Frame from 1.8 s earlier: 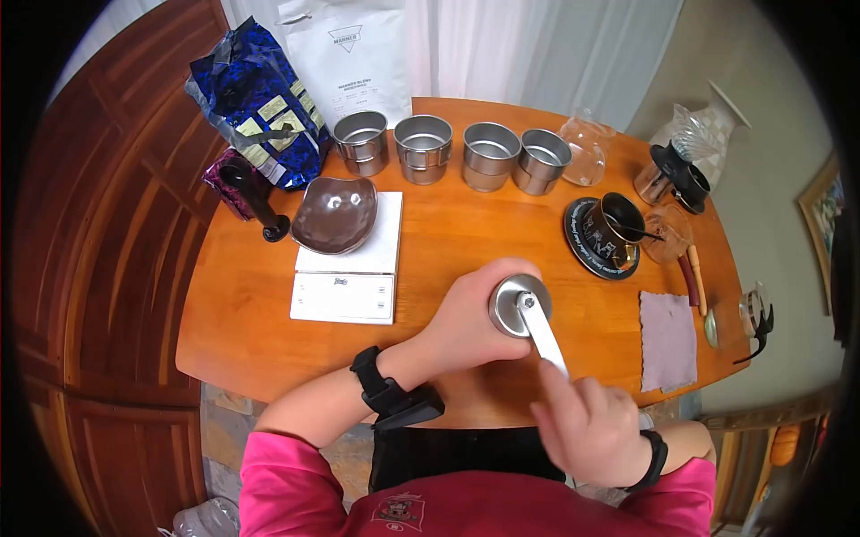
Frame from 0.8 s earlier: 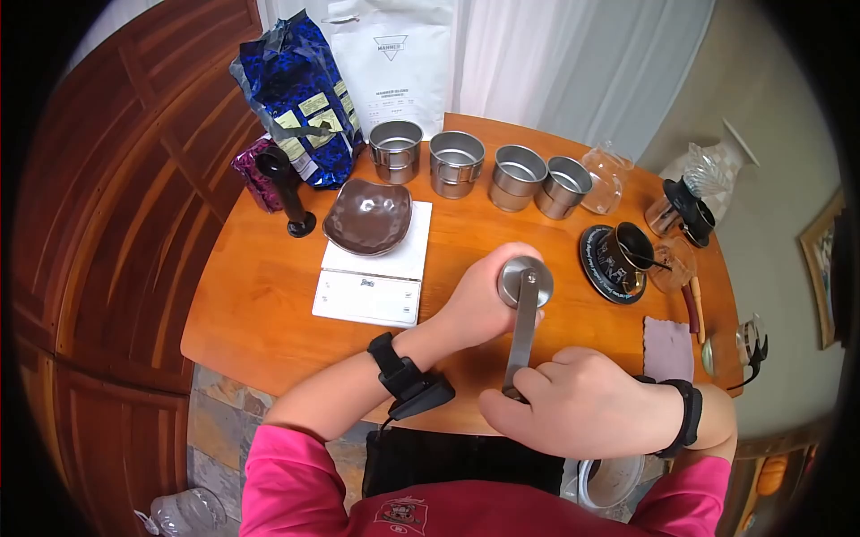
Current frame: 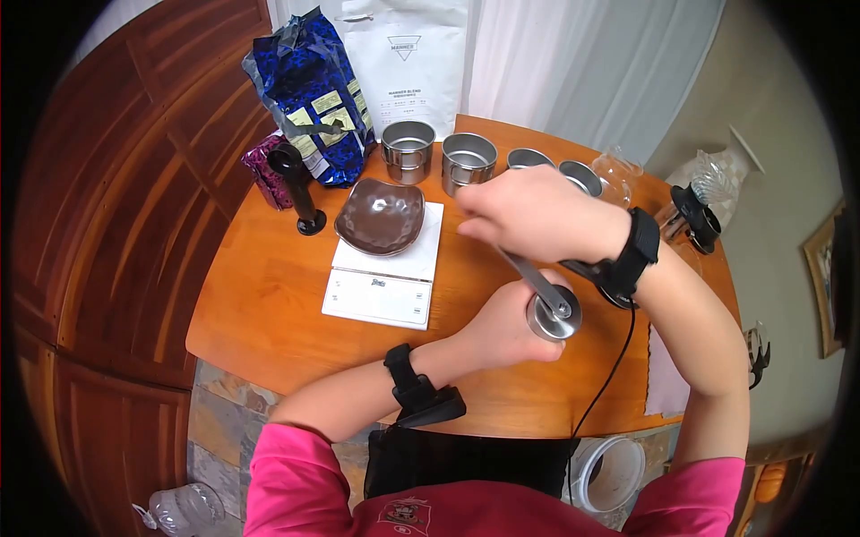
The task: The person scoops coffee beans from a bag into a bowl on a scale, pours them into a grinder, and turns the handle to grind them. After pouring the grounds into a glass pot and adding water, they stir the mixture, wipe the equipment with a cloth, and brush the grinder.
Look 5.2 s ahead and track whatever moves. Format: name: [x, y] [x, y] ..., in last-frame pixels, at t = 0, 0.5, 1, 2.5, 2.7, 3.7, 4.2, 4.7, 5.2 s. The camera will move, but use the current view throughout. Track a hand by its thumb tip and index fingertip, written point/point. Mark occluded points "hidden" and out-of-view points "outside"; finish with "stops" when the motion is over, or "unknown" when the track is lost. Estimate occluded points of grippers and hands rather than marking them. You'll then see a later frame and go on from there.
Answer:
steel hand-crank coffee grinder: [552, 314] [549, 309] [547, 307] [562, 332] [563, 331] [545, 308] [545, 308] [548, 300] [555, 320]
left hand: [559, 348]/[573, 298] [555, 344]/[564, 291] [555, 340]/[563, 290] [565, 355]/[573, 310] [568, 365]/[577, 316] [557, 341]/[561, 290] [552, 337]/[559, 286] [550, 338]/[551, 287] [558, 352]/[568, 305]
right hand: [473, 228]/[490, 219] [609, 265]/[613, 265] [606, 340]/[624, 338] [497, 228]/[511, 220] [534, 215]/[555, 215] [591, 377]/[607, 342] [508, 435]/[498, 414] [453, 361]/[450, 325] [516, 214]/[530, 213]

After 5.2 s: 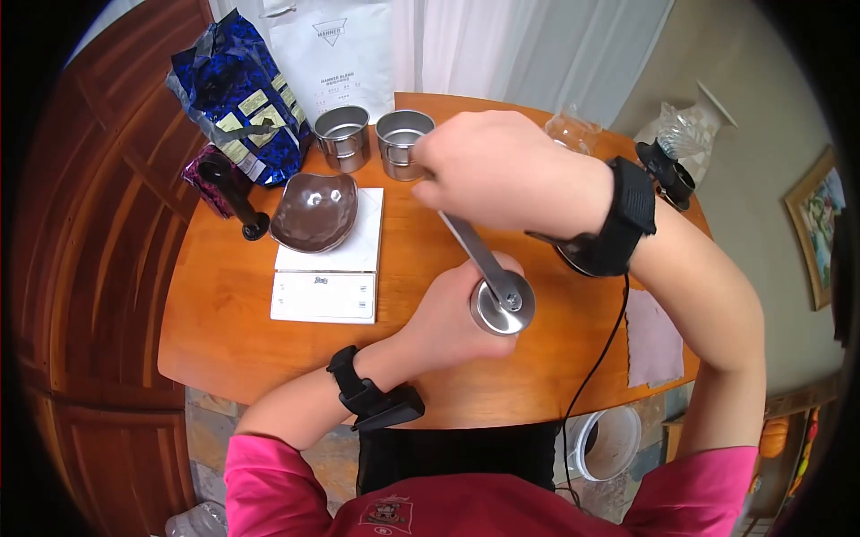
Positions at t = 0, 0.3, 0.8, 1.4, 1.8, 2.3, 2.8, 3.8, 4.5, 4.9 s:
steel hand-crank coffee grinder: [501, 303] [483, 276] [498, 291] [498, 301] [506, 289] [507, 305] [519, 320] [494, 289] [503, 287] [512, 309]
left hand: [512, 338]/[517, 284] [504, 317]/[497, 255] [510, 330]/[513, 271] [514, 337]/[516, 278] [516, 341]/[512, 283] [517, 341]/[520, 281] [524, 356]/[538, 289] [512, 324]/[510, 265] [514, 319]/[507, 270] [524, 340]/[524, 286]
right hand: [441, 190]/[459, 187] [523, 185]/[529, 194] [571, 298]/[592, 286] [459, 437]/[447, 420] [381, 353]/[378, 326] [464, 179]/[473, 178] [570, 281]/[589, 246] [530, 426]/[521, 380] [376, 344]/[371, 320] [440, 197]/[467, 187]

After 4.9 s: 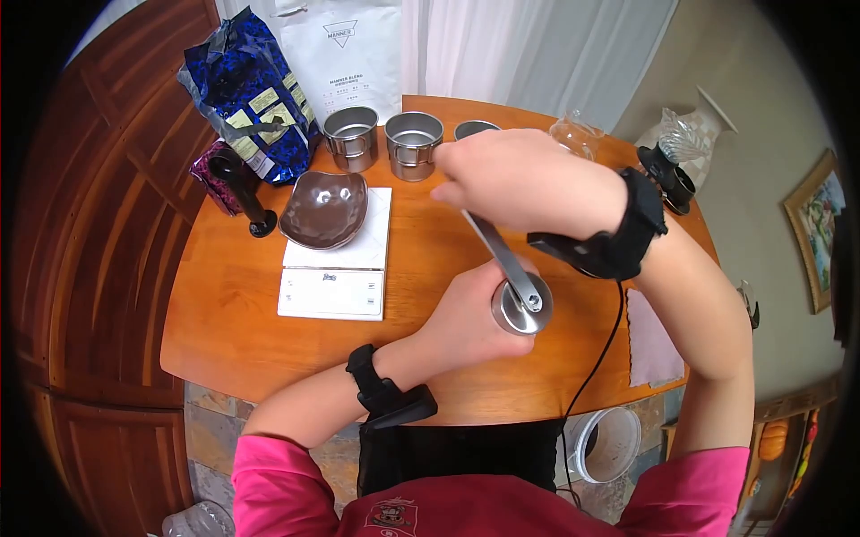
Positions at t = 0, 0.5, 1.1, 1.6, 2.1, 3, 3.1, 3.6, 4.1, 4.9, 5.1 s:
steel hand-crank coffee grinder: [521, 305] [508, 288] [507, 289] [497, 282] [502, 285] [510, 290] [512, 293] [515, 309] [515, 295] [517, 310] [522, 309]
left hand: [532, 335]/[532, 282] [519, 322]/[520, 262] [520, 324]/[521, 267] [515, 314]/[510, 259] [502, 337]/[513, 297] [519, 328]/[523, 265] [518, 331]/[526, 270] [524, 339]/[535, 286] [527, 327]/[524, 270] [528, 340]/[537, 289] [530, 347]/[538, 293]
right hand: [453, 195]/[479, 186] [566, 224]/[569, 228] [557, 356]/[567, 321] [456, 401]/[449, 386] [378, 271]/[394, 250] [565, 266]/[570, 240] [570, 275]/[579, 249] [569, 354]/[591, 307] [483, 426]/[472, 387] [402, 236]/[427, 214] [462, 188]/[485, 189]

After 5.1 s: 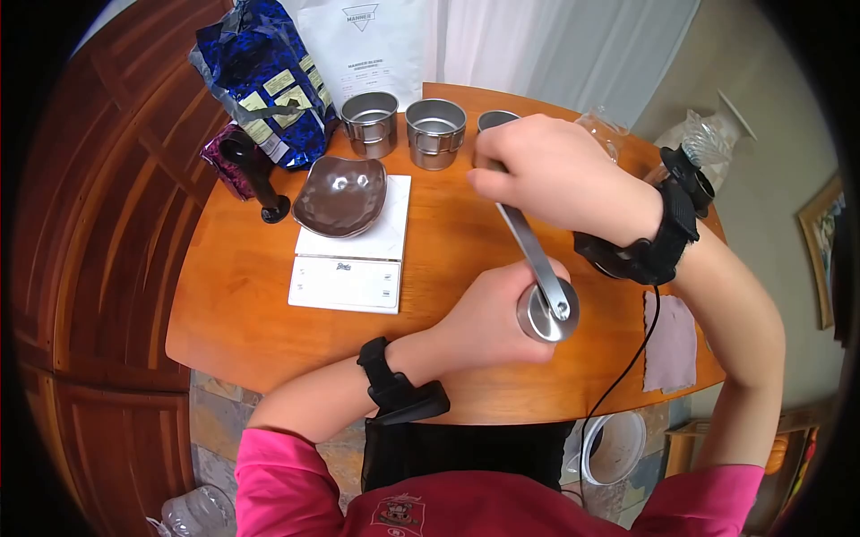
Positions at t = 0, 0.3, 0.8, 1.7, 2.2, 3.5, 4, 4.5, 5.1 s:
steel hand-crank coffee grinder: [547, 310] [535, 289] [529, 279] [519, 274] [531, 290] [535, 295] [526, 279] [551, 336] [549, 319]
left hand: [552, 350]/[563, 294] [543, 333]/[548, 265] [538, 317]/[544, 253] [536, 317]/[533, 260] [539, 325]/[540, 263] [541, 335]/[550, 274] [541, 315]/[536, 250] [544, 363]/[568, 307] [546, 358]/[562, 296]
right hand: [491, 180]/[514, 181] [573, 184]/[576, 191] [612, 312]/[624, 304] [420, 370]/[412, 352] [427, 197]/[443, 179] [591, 305]/[609, 283] [535, 386]/[554, 345] [428, 432]/[424, 417] [529, 187]/[546, 184]

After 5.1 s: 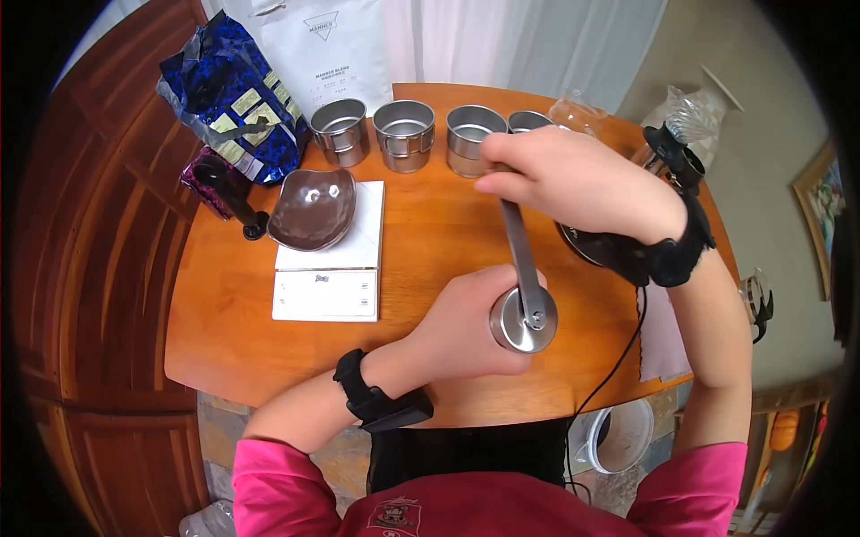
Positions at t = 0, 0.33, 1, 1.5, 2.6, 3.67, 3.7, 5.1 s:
steel hand-crank coffee grinder: [523, 320] [511, 293] [485, 272] [493, 276] [510, 293] [483, 272] [483, 272] [488, 277]
left hand: [524, 359]/[537, 294] [521, 333]/[522, 263] [505, 308]/[500, 247] [512, 313]/[507, 250] [521, 334]/[523, 265] [501, 309]/[495, 245] stops
right hand: [490, 184]/[510, 178] [562, 205]/[577, 210] [589, 342]/[598, 317] [471, 418]/[469, 407] [569, 192]/[569, 200] [423, 410]/[390, 371] [413, 409]/[383, 367] [482, 153]/[492, 161]

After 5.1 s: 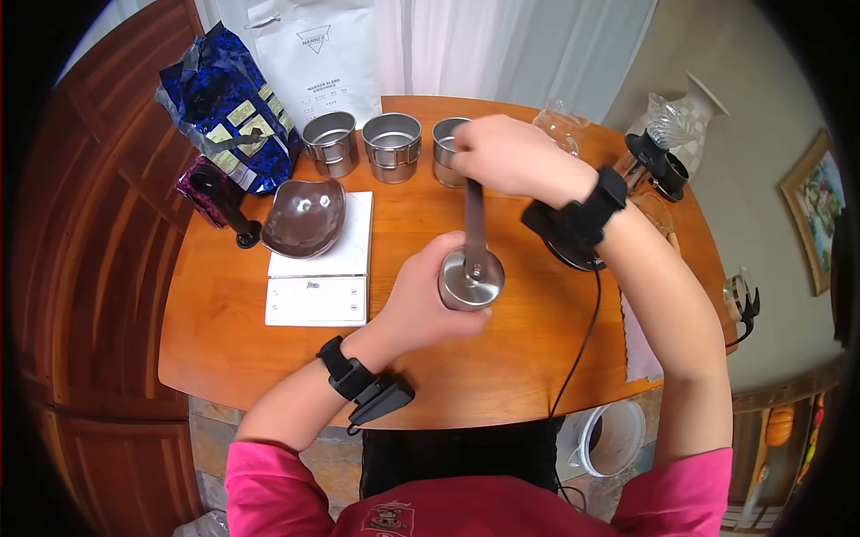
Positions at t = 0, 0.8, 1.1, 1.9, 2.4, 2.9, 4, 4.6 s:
steel hand-crank coffee grinder: [470, 281] [484, 300] [478, 295] [480, 287] [481, 280] [479, 277] [487, 279] [476, 277]
left hand: [487, 314]/[481, 253] [493, 336]/[499, 267] [491, 346]/[490, 252] [493, 320]/[479, 262] [501, 310]/[474, 255] [497, 307]/[476, 256] [503, 320]/[487, 253] [492, 312]/[479, 250]
right hand: [464, 164]/[474, 172] [513, 262]/[513, 204] [513, 257]/[514, 205] [534, 262]/[563, 231] [515, 359]/[537, 326] [400, 388]/[391, 366] [528, 194]/[528, 200] [550, 302]/[562, 282]

